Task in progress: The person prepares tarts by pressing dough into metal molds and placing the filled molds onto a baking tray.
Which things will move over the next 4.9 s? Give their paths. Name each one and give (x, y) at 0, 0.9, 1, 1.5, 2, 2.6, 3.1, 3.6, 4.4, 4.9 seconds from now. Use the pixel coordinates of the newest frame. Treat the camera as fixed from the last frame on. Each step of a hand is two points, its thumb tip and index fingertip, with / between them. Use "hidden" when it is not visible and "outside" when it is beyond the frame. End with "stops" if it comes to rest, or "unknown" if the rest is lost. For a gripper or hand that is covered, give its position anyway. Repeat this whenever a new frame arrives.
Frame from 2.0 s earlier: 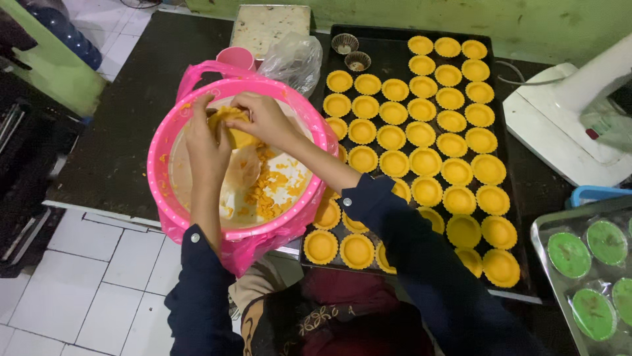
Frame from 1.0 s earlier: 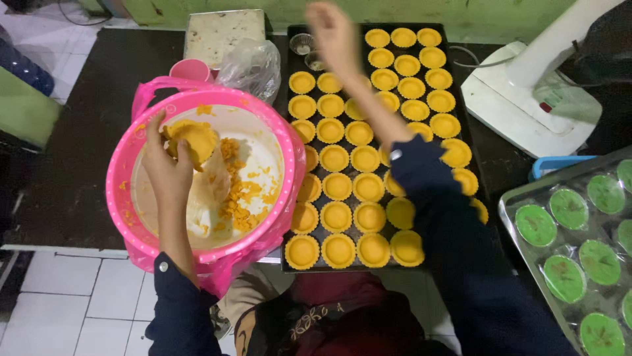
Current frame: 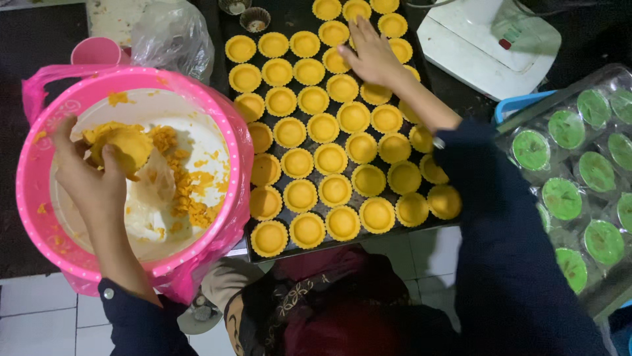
fluted tart mold lined with yellow dough: (118, 148) (123, 137) (115, 140) (116, 147) (115, 147) (115, 149) (123, 145) (131, 139) (125, 135) (131, 140)
left hand: (103, 155)/(74, 122) (107, 144)/(79, 104) (98, 148)/(73, 110) (99, 153)/(75, 117) (101, 154)/(72, 117) (98, 159)/(87, 134) (117, 143)/(113, 132) (128, 140)/(109, 129) (119, 148)/(87, 118) (116, 146)/(74, 108)
right hand: (337, 51)/(350, 23) (368, 186)/(377, 151) (368, 182)/(376, 146) (357, 120)/(374, 84) (338, 81)/(356, 47) (336, 49)/(350, 24) (108, 139)/(87, 115) (112, 138)/(105, 118) (119, 134)/(120, 119) (123, 143)/(114, 123)

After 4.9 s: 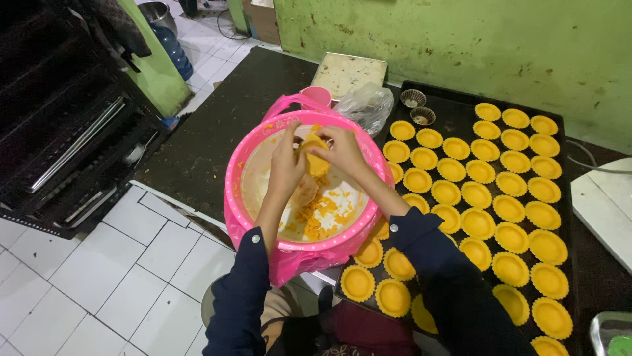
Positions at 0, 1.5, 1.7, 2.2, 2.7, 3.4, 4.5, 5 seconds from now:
fluted tart mold lined with yellow dough: (314, 155) (315, 157) (312, 155) (303, 155) (310, 173) (301, 156) (308, 162) (309, 167)
left hand: (304, 155)/(302, 122) (308, 157)/(304, 123) (319, 159)/(305, 130) (308, 151)/(307, 150) (318, 171)/(317, 168) (289, 139)/(299, 145) (296, 140)/(302, 150) (303, 145)/(311, 157)
right hand: (307, 155)/(311, 141) (306, 157)/(310, 142) (307, 152)/(311, 138) (304, 160)/(302, 130) (310, 156)/(307, 153) (317, 150)/(312, 145) (305, 169)/(303, 145) (312, 150)/(311, 155)

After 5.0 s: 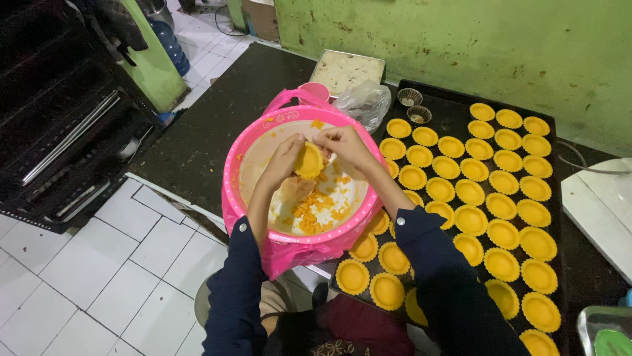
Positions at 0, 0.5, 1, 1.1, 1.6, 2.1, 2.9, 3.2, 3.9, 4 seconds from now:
fluted tart mold lined with yellow dough: (308, 159) (307, 157) (305, 151) (306, 149) (301, 152) (320, 138) (456, 124) stops
fluted metal tart mold: (419, 115) (419, 115) (419, 115) (419, 115) (419, 115) (419, 115) (419, 115) (423, 91) (281, 136) (284, 136)
left hand: (303, 138)/(311, 150) (299, 136)/(302, 146) (296, 136)/(310, 143) (292, 133)/(306, 143) (275, 124)/(304, 143) (267, 127)/(293, 129) (266, 122)/(284, 119) (282, 135)/(286, 129) (263, 122)/(282, 126) (265, 121)/(285, 126)
right hand: (312, 143)/(311, 148) (308, 166)/(306, 143) (310, 145)/(308, 142) (305, 165)/(307, 136) (318, 133)/(316, 145) (304, 149)/(298, 124) (423, 105)/(435, 107) (435, 85)/(431, 94) (328, 182)/(312, 167) (329, 180)/(315, 166)

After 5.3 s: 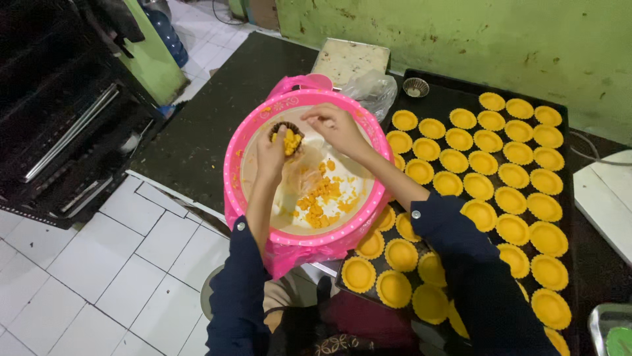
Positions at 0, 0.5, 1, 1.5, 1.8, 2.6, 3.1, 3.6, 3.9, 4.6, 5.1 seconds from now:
fluted metal tart mold: (286, 138) (297, 131) (291, 123) (298, 123) (300, 133) (290, 158) (281, 139) stops
lump of yellow dough: (291, 142) (298, 131) (292, 123) (297, 123) (298, 134) (288, 160) (279, 141) stops
left hand: (285, 125)/(286, 124) (299, 119)/(305, 119) (285, 112)/(288, 104) (302, 111)/(296, 103) (296, 130)/(291, 126) (291, 172)/(281, 157) (277, 137)/(271, 130) (278, 138)/(270, 131) (287, 145)/(280, 136) (281, 148)/(275, 131) (278, 144)/(273, 133)
right hand: (305, 126)/(298, 119) (321, 111)/(314, 108) (324, 105)/(312, 106) (301, 123)/(297, 115) (299, 135)/(308, 136) (285, 171)/(295, 171) (279, 141)/(284, 139) (274, 138)/(282, 135) (277, 146)/(286, 144) (277, 149)/(285, 142) (277, 144)/(284, 138)

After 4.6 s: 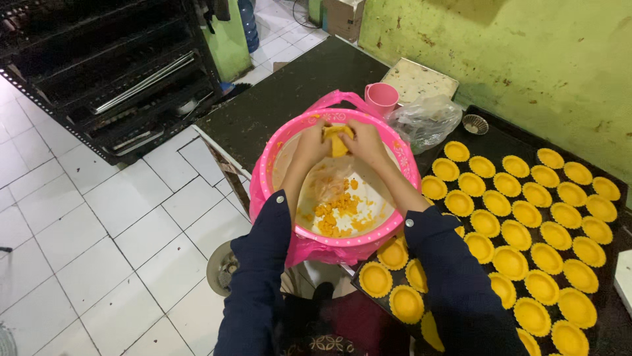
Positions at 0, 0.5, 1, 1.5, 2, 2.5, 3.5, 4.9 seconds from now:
fluted metal tart mold: (338, 139) (339, 137) (339, 138) (338, 141) (344, 138) (340, 139) (335, 161) (334, 138)
lump of yellow dough: (338, 139) (339, 137) (339, 138) (338, 141) (344, 138) (340, 139) (335, 161) (334, 138)
left hand: (336, 140)/(336, 123) (336, 135)/(334, 124) (335, 135)/(335, 123) (335, 138)/(338, 115) (344, 146)/(344, 117) (348, 149)/(345, 130) (342, 165)/(347, 161) (331, 113)/(334, 124)
right hand: (333, 139)/(342, 135) (335, 134)/(343, 131) (334, 136)/(340, 125) (330, 140)/(338, 131) (337, 135)/(346, 127) (336, 136)/(339, 125) (336, 144)/(332, 142) (326, 146)/(330, 128)

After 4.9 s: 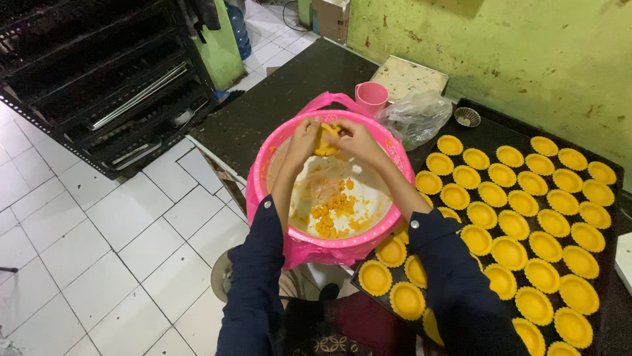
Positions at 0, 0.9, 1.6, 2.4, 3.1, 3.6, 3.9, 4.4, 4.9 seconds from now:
fluted metal tart mold: (327, 139) (325, 140) (325, 137) (326, 139) (327, 144) (326, 156) (323, 153) (328, 152) (326, 157)
lump of yellow dough: (327, 139) (325, 140) (325, 137) (326, 139) (327, 144) (326, 156) (323, 153) (328, 152) (326, 157)
left hand: (322, 115)/(326, 125) (318, 119)/(325, 126) (317, 114)/(327, 124) (316, 114)/(322, 120) (323, 118)/(330, 129) (319, 114)/(340, 140) (311, 109)/(342, 130) (308, 109)/(336, 128) (324, 111)/(344, 131)
right hand: (320, 148)/(322, 129) (323, 146)/(323, 130) (323, 142)/(326, 124) (319, 145)/(324, 123) (322, 140)/(326, 132) (316, 155)/(321, 143) (314, 153)/(317, 140) (322, 147)/(326, 139) (314, 159)/(318, 145)

